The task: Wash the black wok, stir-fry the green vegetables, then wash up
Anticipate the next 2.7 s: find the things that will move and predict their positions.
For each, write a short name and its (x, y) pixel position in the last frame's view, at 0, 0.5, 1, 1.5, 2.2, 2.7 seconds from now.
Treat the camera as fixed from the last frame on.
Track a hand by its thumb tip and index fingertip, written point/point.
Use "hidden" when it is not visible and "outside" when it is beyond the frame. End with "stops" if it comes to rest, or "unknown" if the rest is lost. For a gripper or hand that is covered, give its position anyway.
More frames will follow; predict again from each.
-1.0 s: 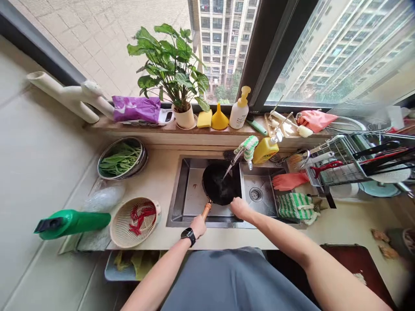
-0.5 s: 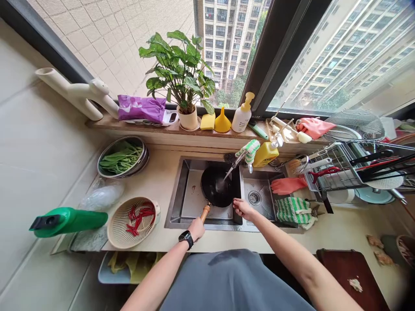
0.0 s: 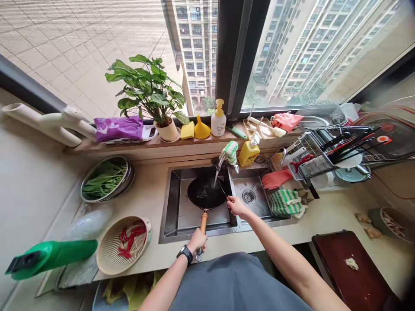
metal spatula with wooden handle: (224, 192) (226, 199) (222, 198) (225, 200) (231, 199) (258, 208)
right hand: (226, 202)/(229, 199) (233, 204)/(233, 202) (229, 203)/(230, 202) (231, 206)/(232, 205) (233, 217)/(235, 216) (263, 222)/(259, 218)

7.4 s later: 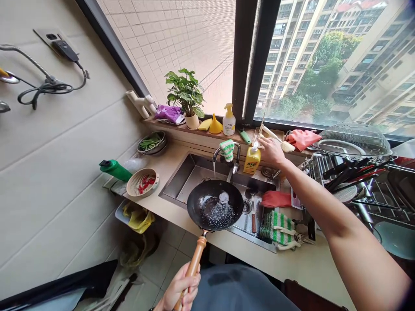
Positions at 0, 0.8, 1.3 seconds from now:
black wok with wooden handle: (215, 205) (202, 180) (206, 179)
left hand: (199, 276)/(198, 272) (185, 211)/(184, 209) (181, 201)/(183, 199)
right hand: (263, 151)/(256, 141) (200, 140)/(200, 130) (199, 123)/(206, 121)

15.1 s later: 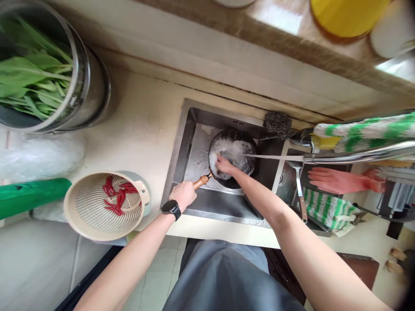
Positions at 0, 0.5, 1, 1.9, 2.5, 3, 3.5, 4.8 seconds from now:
metal spatula with wooden handle: (300, 190) (300, 190) (300, 190) (325, 202) (248, 204) (228, 179) (228, 177) (223, 181)
yellow and green sponge: hidden (240, 164) (228, 164) (259, 172) (259, 172) (248, 159) (242, 155) (236, 159)
right hand: (216, 163)/(213, 159) (238, 157)/(237, 158) (225, 161)/(228, 158) (327, 218)/(322, 218) (248, 207)/(248, 225) (250, 166)/(246, 157) (235, 159)/(233, 154) (230, 159)/(230, 158)

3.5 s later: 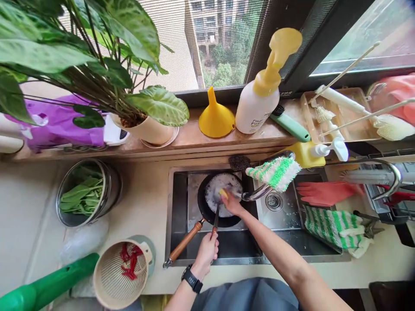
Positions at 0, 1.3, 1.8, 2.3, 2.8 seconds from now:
metal spatula with wooden handle: (217, 218) (207, 225) (206, 226) (209, 226) (209, 221)
yellow and green sponge: (223, 194) (219, 199) (204, 214) (225, 195) (225, 199)
left hand: (221, 228)/(217, 237) (208, 244)/(207, 252) (210, 244)/(206, 252) (209, 243)/(209, 253) (209, 237)/(203, 240)
right hand: (221, 197)/(221, 192) (219, 198)/(219, 197) (204, 216)/(204, 219) (227, 198)/(224, 197) (220, 199)/(218, 194)

